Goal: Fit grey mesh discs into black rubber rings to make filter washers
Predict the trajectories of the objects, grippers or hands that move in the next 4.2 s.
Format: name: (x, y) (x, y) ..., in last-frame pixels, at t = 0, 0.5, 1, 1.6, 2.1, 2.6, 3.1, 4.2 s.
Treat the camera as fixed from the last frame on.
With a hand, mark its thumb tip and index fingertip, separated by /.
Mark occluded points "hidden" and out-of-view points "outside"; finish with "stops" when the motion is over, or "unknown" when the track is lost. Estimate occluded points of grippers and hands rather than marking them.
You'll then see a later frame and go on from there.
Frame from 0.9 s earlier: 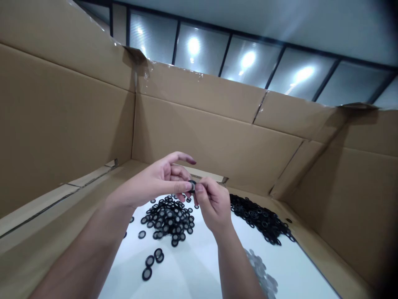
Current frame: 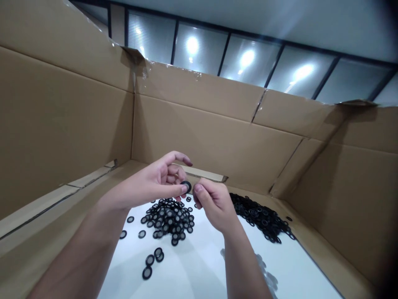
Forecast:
black rubber ring with mesh insert: (186, 187) (191, 192) (190, 189) (194, 188) (195, 178) (199, 180) (191, 191) (190, 191)
left hand: (191, 187)/(194, 166) (194, 191)/(199, 170) (193, 188)/(196, 168) (195, 187)/(197, 169) (197, 179)/(195, 164) (199, 179)/(195, 165) (194, 189)/(199, 175) (195, 190)/(197, 175)
right hand: (195, 185)/(198, 203) (194, 187)/(199, 203) (197, 186)/(200, 201) (191, 195)/(190, 184) (196, 181)/(197, 193) (199, 182)/(202, 198) (196, 189)/(201, 201) (193, 192)/(201, 209)

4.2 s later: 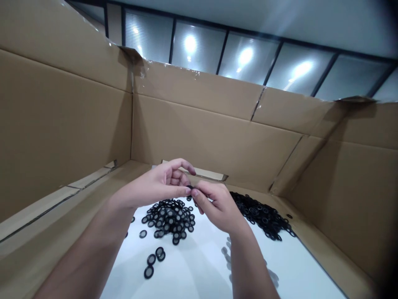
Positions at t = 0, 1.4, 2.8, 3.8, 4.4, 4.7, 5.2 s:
black rubber ring with mesh insert: (190, 190) (197, 180) (196, 183) (183, 174) hidden hidden hidden
left hand: (195, 189)/(197, 175) (199, 180)/(197, 166) (200, 183)/(199, 169) (187, 175)/(186, 167) (178, 200)/(177, 199) (179, 188)/(181, 189) (192, 187)/(199, 186)
right hand: (193, 191)/(201, 208) (200, 181)/(204, 198) (197, 190)/(195, 177) (200, 183)/(209, 171) (199, 184)/(201, 175) (225, 176)/(226, 170) (255, 211)/(253, 209)

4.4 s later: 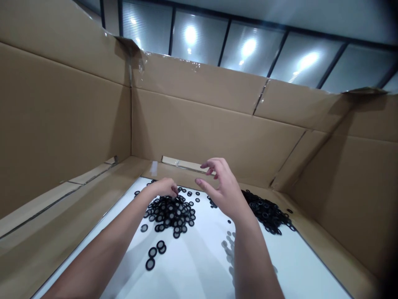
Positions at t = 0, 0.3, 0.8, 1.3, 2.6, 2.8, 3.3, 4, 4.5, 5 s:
black rubber ring: hidden hidden hidden (256, 205) (192, 178) (189, 178) (194, 185) (208, 174) (207, 173) (203, 170)
grey mesh disc: hidden hidden hidden hidden hidden (234, 236) (241, 240) (215, 174) (208, 173) (203, 170)
left hand: (179, 195)/(177, 194) (179, 183)/(181, 185) (192, 182)/(199, 181) (193, 182)/(201, 183) (191, 186)/(190, 189) (187, 186)/(186, 191) (192, 188)/(189, 191) (208, 170)/(215, 177) (209, 169)/(216, 175) (205, 166)/(207, 172)
right hand: (199, 179)/(201, 170) (225, 171)/(227, 164) (255, 205)/(254, 204) (257, 205)/(253, 205) (235, 249)/(232, 248) (239, 244)/(237, 243) (242, 240)/(241, 244) (217, 172)/(219, 164) (209, 174)/(205, 170) (212, 170)/(206, 172)

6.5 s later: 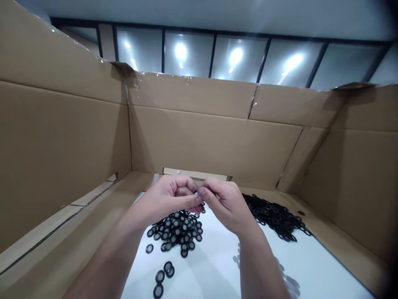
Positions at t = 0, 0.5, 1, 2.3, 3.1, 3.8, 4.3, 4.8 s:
black rubber ring: (198, 195) (198, 192) (194, 184) (189, 202) (196, 186) (194, 184) (189, 193) (190, 195)
grey mesh disc: (197, 195) (198, 193) (194, 184) (188, 202) (196, 186) (194, 183) (188, 192) (190, 193)
left hand: (205, 198)/(201, 199) (204, 195)/(207, 191) (196, 182)/(201, 183) (191, 205)/(177, 205) (199, 187)/(199, 192) (197, 184)/(196, 190) (194, 198)/(187, 198) (195, 198)/(192, 199)
right hand: (199, 189)/(210, 202) (202, 182)/(207, 197) (199, 180)/(203, 195) (190, 195)/(199, 211) (199, 182)/(203, 198) (197, 182)/(201, 197) (193, 188)/(199, 204) (193, 189)/(200, 202)

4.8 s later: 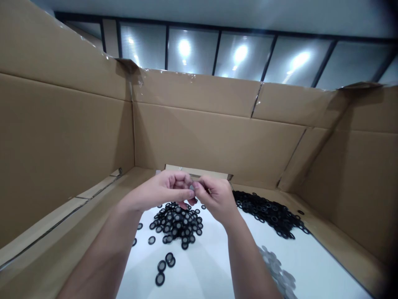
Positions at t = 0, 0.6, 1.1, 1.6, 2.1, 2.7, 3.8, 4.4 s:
black rubber ring: (192, 189) (201, 182) (195, 183) (199, 181) (189, 190) (198, 182) (193, 187) (197, 183)
grey mesh disc: (192, 188) (200, 181) (195, 183) (199, 181) (189, 190) (198, 181) (192, 186) (197, 182)
left hand: (196, 193)/(194, 194) (206, 182)/(206, 186) (201, 185)/(203, 187) (204, 179)/(202, 184) (195, 191)/(190, 195) (201, 180)/(199, 187) (197, 187)/(195, 195) (198, 181)/(195, 191)
right hand: (194, 184)/(201, 197) (205, 177)/(208, 193) (200, 179)/(200, 192) (204, 175)/(205, 194) (193, 184)/(201, 201) (202, 178)/(201, 192) (196, 182)/(201, 196) (201, 178)/(205, 192)

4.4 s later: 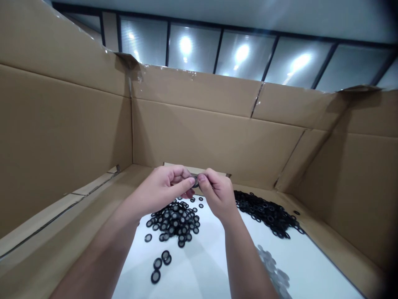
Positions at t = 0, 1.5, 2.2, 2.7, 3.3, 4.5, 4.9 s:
left hand: (196, 180)/(193, 189) (200, 180)/(198, 187) (202, 176)/(204, 179) (203, 178)/(203, 185) (201, 177)/(200, 183) (197, 183)/(196, 188) (205, 181)/(203, 184)

